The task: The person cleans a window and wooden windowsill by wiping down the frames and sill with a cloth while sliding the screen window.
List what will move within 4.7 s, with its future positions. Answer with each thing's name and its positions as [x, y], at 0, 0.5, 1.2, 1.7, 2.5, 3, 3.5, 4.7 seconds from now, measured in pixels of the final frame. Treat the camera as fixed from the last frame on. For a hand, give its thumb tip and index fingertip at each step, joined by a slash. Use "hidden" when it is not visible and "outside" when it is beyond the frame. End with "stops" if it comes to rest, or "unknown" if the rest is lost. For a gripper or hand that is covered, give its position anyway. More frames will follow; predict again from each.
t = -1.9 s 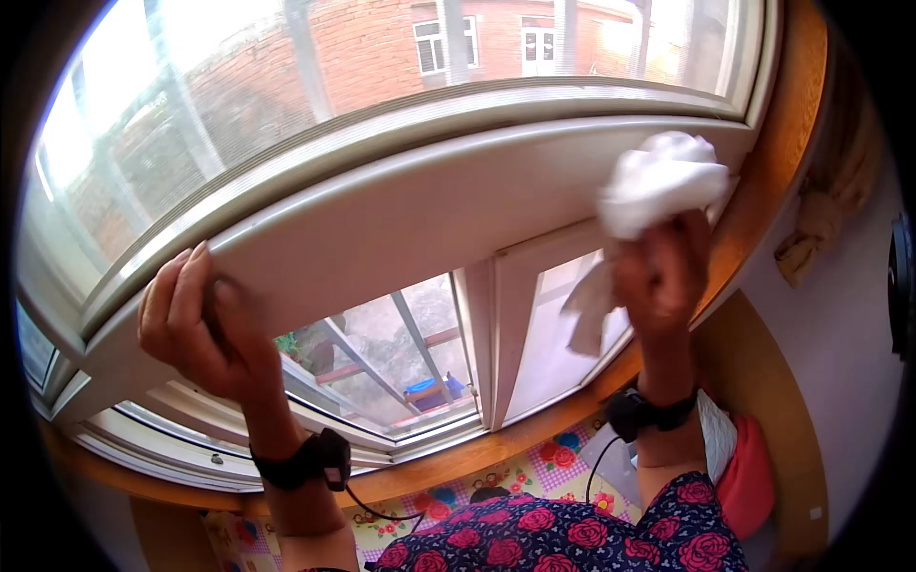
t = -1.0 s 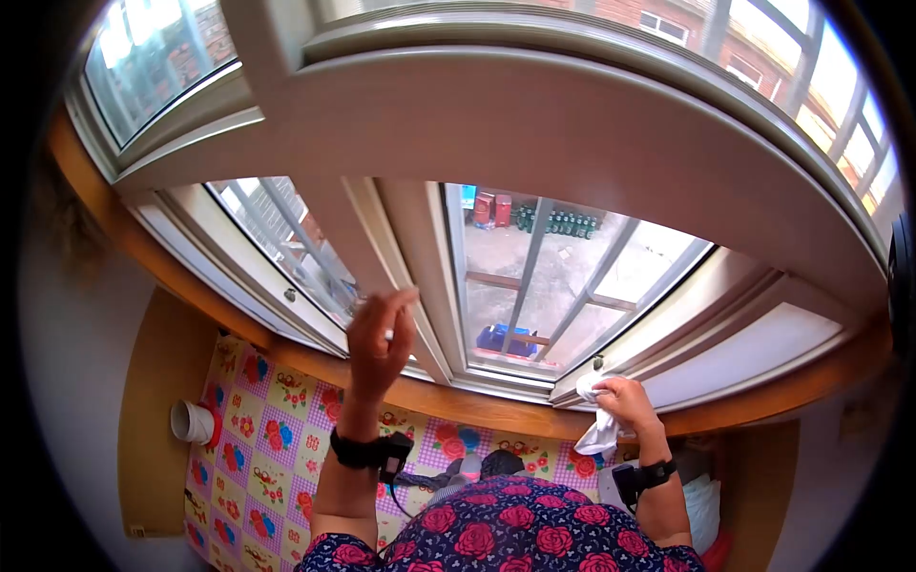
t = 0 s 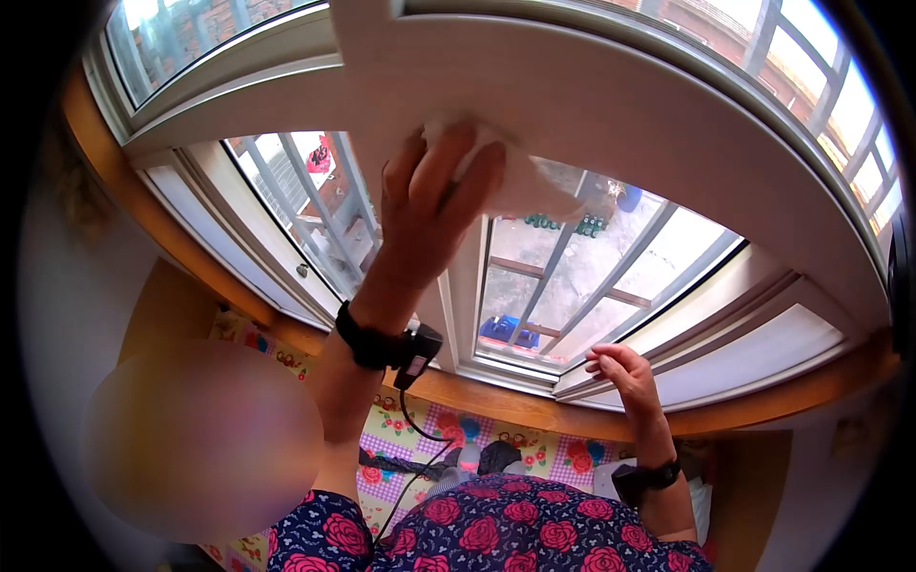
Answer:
white cleaning cloth: [512, 183] [521, 257] [506, 301] [570, 240] [550, 292] [651, 228] [606, 335] [391, 194]
left hand: [479, 176]/[495, 150] [510, 272]/[526, 252] [489, 310]/[503, 300] [548, 256]/[562, 237] [525, 300]/[542, 289] [628, 229]/[640, 207] [588, 351]/[596, 345] [397, 222]/[354, 198]
right hand: [604, 358]/[594, 349] [656, 449]/[652, 445] [631, 521]/[630, 518] [621, 512]/[621, 508] [619, 518]/[621, 512] [615, 527]/[615, 524] [605, 548]/[604, 547] [623, 492]/[621, 489]

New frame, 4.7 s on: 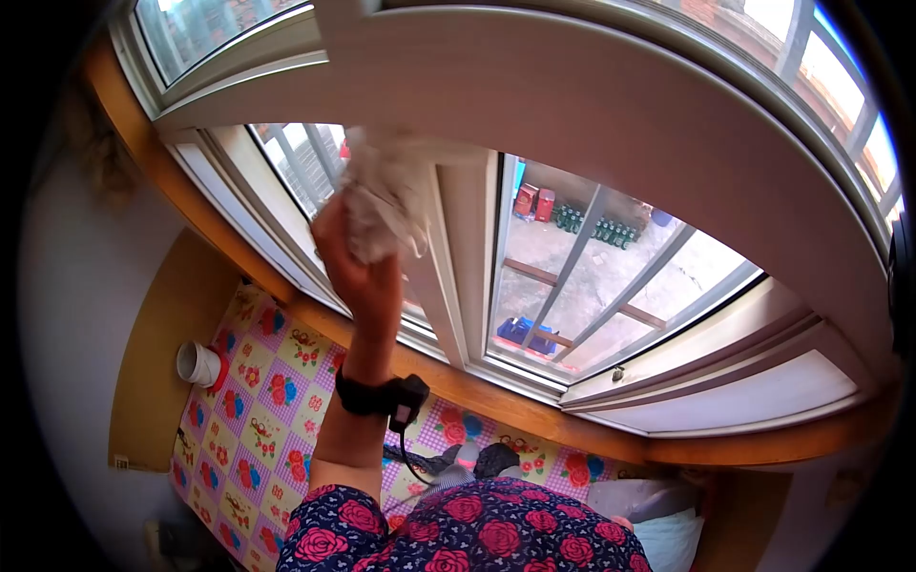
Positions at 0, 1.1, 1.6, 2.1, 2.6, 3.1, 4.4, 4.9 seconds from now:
white cleaning cloth: [386, 193] [303, 394] [297, 373] [273, 333] [303, 351] [268, 317] hidden [170, 150]
left hand: [392, 221]/[348, 195] [298, 400]/[290, 391] [294, 377]/[285, 363] [269, 337]/[267, 326] [294, 353]/[302, 336] [260, 318]/[266, 307] unknown
right hand: [610, 514]/[609, 509] [592, 498]/[589, 495] [577, 494]/[576, 491] [483, 499]/[483, 495] [489, 502]/[492, 497] [458, 460]/[460, 455] unknown

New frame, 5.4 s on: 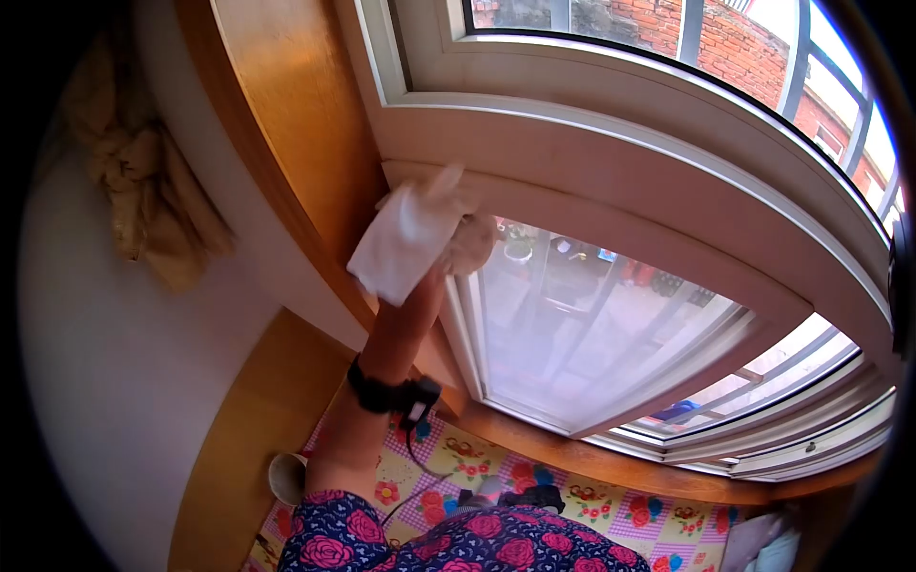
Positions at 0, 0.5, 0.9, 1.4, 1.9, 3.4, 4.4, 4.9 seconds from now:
white cleaning cloth: [415, 236] [447, 285] [457, 307] [465, 386] [500, 387] [451, 409] [478, 458] [485, 437]
left hand: [447, 255]/[440, 230] [462, 280]/[462, 256] [478, 307]/[462, 285] [462, 383]/[461, 372] [510, 392]/[511, 389] [439, 416]/[444, 404] [465, 461]/[468, 454] [475, 436]/[479, 432]
right hand: [634, 537]/[630, 536] [633, 538]/[629, 535] [634, 551]/[633, 546] outside/[637, 570] outside [644, 517]/[642, 515] [554, 484]/[552, 477] [536, 473]/[541, 461]

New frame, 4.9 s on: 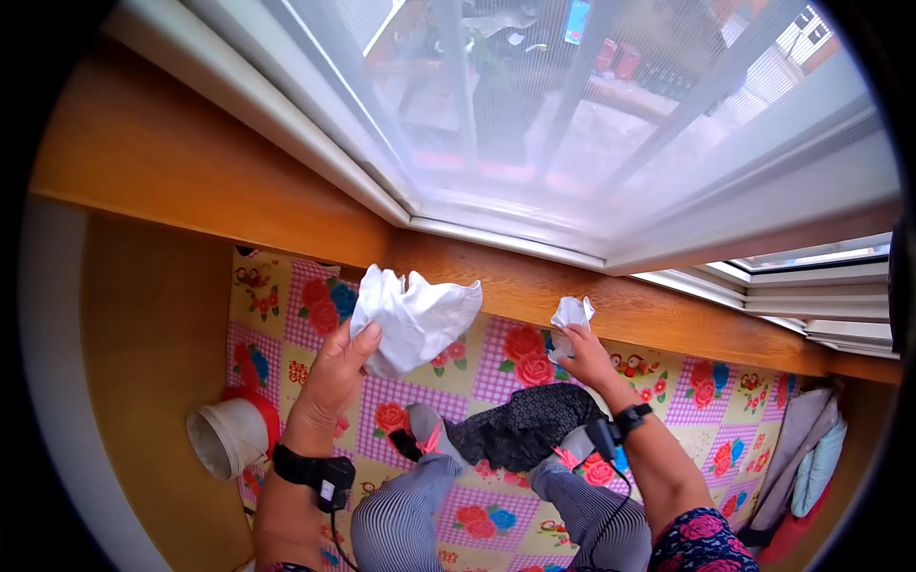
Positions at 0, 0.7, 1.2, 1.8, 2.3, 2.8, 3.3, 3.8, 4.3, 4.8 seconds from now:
white cleaning cloth: [411, 319] [476, 280] [439, 284] [515, 281] [716, 323] [450, 297] [444, 276] [402, 287] [402, 267] [357, 299]
left hand: [376, 325]/[394, 306] [461, 285]/[477, 251] [390, 290]/[376, 272] [407, 290]/[412, 282] [404, 275]/[410, 269] [397, 285]/[402, 277] [407, 302]/[401, 282] [412, 292]/[384, 263] [399, 284]/[399, 268] [346, 293]/[341, 282]
right hand: [558, 361]/[561, 332] [521, 312]/[520, 240] [473, 303]/[454, 280] [523, 303]/[515, 285] [700, 341]/[706, 328] [458, 290]/[456, 258] [487, 289]/[478, 275] [475, 290]/[469, 271] [519, 301]/[515, 291] [521, 303]/[515, 292]

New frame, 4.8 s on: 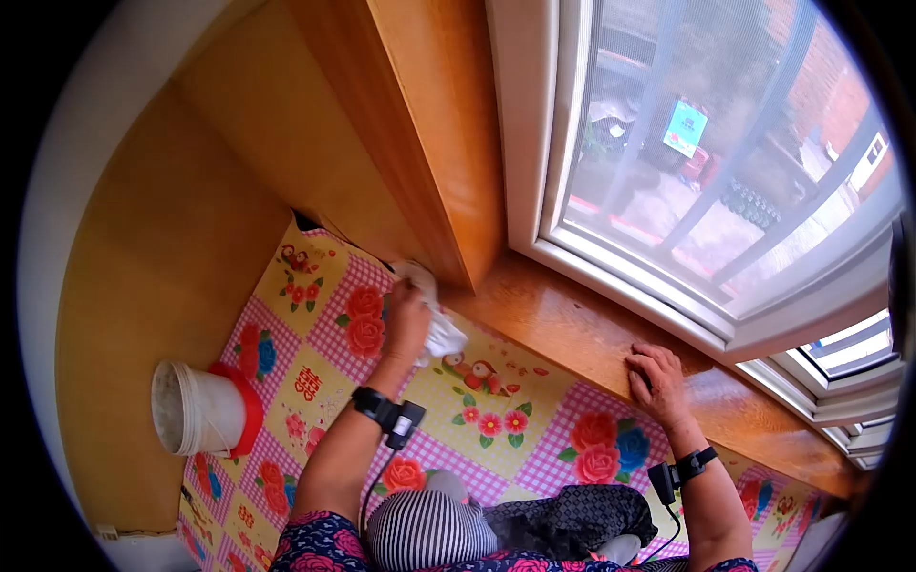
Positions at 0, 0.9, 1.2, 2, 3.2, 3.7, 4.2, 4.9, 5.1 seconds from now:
white cleaning cloth: [431, 317] [575, 340] [568, 335] [780, 449] stops
left hand: [420, 305]/[419, 289] [557, 332]/[559, 303] [511, 313]/[516, 301] [509, 353]/[524, 311] stops
right hand: [636, 374]/[635, 359] [636, 375]/[637, 358] [559, 349]/[566, 314] [774, 456]/[781, 444] stops

